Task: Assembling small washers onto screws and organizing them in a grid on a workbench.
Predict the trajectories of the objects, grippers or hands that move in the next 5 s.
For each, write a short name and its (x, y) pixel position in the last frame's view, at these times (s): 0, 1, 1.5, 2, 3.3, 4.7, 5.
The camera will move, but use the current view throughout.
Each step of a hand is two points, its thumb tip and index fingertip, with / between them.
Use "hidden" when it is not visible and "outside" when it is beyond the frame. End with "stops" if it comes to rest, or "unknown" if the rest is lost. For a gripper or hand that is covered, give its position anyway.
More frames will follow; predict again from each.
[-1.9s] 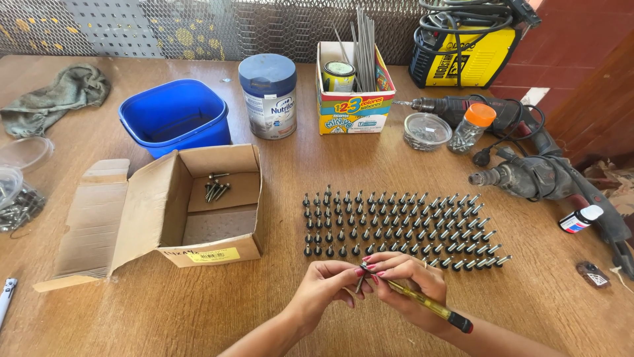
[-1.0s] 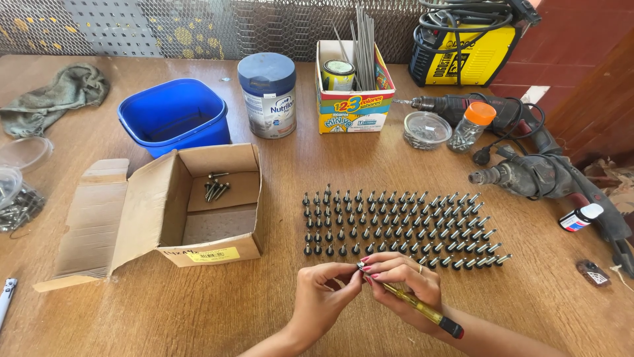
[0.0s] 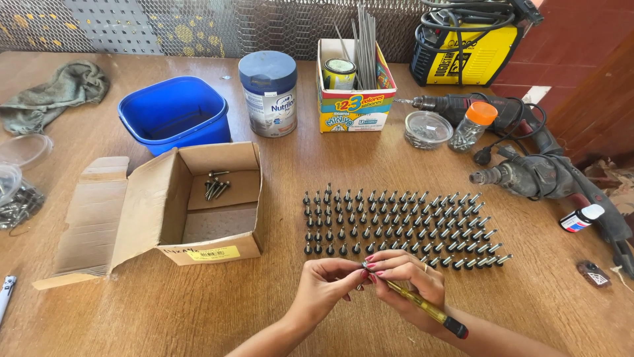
yellow screwdriver with black and red cap: (422, 302) (424, 291) (426, 290) (422, 295) (423, 291) (425, 284) (425, 285)
left hand: (366, 274)/(368, 269) (366, 273)/(370, 272) (362, 267)/(373, 271) (364, 270)/(372, 276) (365, 272)/(377, 282) stops

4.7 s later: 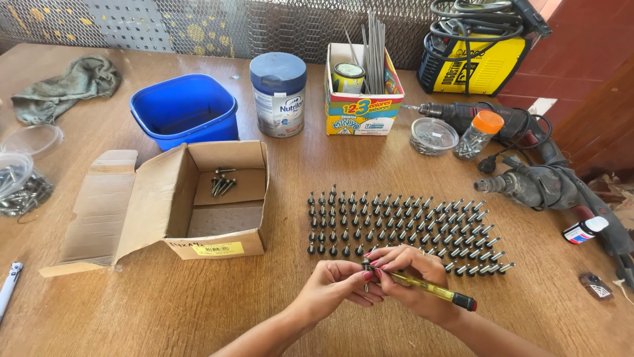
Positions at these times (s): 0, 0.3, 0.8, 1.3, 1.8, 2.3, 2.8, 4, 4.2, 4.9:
yellow screwdriver with black and red cap: (428, 287) (428, 288) (431, 281) (419, 311) (412, 309) (439, 275) (443, 281) (404, 286) (404, 288) (424, 272)
metal screw with black washer: (367, 273) (365, 273) (362, 269) (275, 191) (241, 187) (211, 184) stops
metal screw with black washer: hidden hidden (377, 264) (377, 264) (377, 264) (377, 264) (374, 263) (359, 252) stops
left hand: (370, 274)/(381, 281) (367, 272)/(382, 283) (363, 269)/(375, 283) (276, 202)/(279, 197) (223, 177)/(216, 167) (298, 175)/(298, 175) (377, 272)/(370, 259) (356, 263)/(360, 256) (361, 269)/(367, 268) (354, 260)/(360, 265)
right hand: (376, 274)/(387, 274) (377, 274)/(388, 276) (383, 266)/(389, 264) (372, 286)/(379, 283) (367, 288)/(373, 283) (393, 244)/(396, 245) (414, 240)/(398, 237) (370, 262)/(371, 247) (370, 261)/(366, 249) (376, 263)/(370, 253)

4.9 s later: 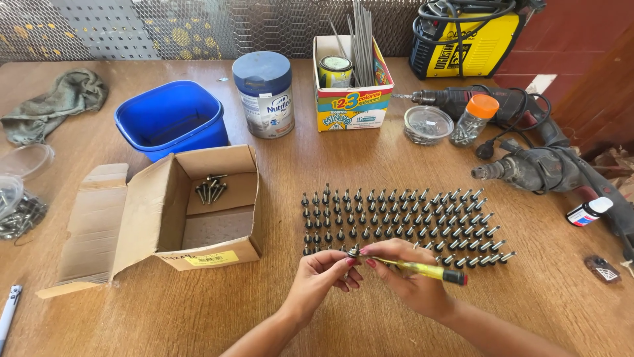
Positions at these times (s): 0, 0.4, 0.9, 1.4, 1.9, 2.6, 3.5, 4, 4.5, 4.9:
yellow screwdriver with black and red cap: (420, 270) (421, 271) (420, 284) (420, 289) (421, 291) (424, 293) (422, 289) (424, 290) (420, 294) (418, 292)
metal screw with black washer: (354, 257) (353, 264) (354, 265) stops
left hand: (351, 260)/(357, 265) (353, 262)/(362, 270) (355, 263)/(364, 272) (356, 265)/(364, 275) (356, 265)/(365, 276) (355, 266)/(364, 278) (358, 268)/(370, 281) (356, 266)/(369, 283) (366, 278)/(366, 282) (363, 272)/(368, 287)
right hand: (372, 264)/(365, 254) (371, 271)/(375, 268) (369, 273)/(375, 270) (367, 275)/(374, 273) (367, 275)/(374, 274) (369, 274)/(377, 277) (368, 273)/(377, 276) (370, 276)/(377, 276) stops

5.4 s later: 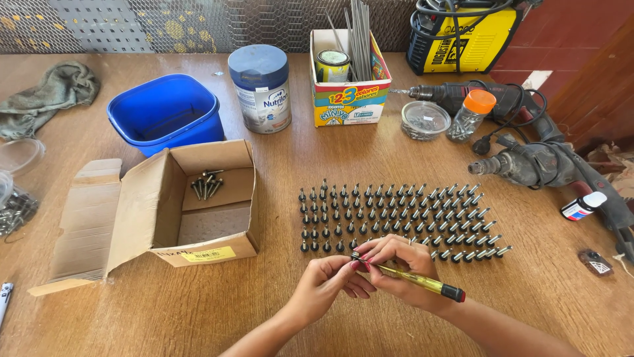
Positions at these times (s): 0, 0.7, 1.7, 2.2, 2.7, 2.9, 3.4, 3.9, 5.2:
left hand: (357, 264)/(371, 275) (355, 264)/(365, 277) (356, 264)/(365, 271) (354, 262)/(369, 274) (362, 273)/(359, 270) (359, 268)/(362, 275) (356, 264)/(369, 270) (353, 260)/(368, 271) (359, 268)/(364, 274)

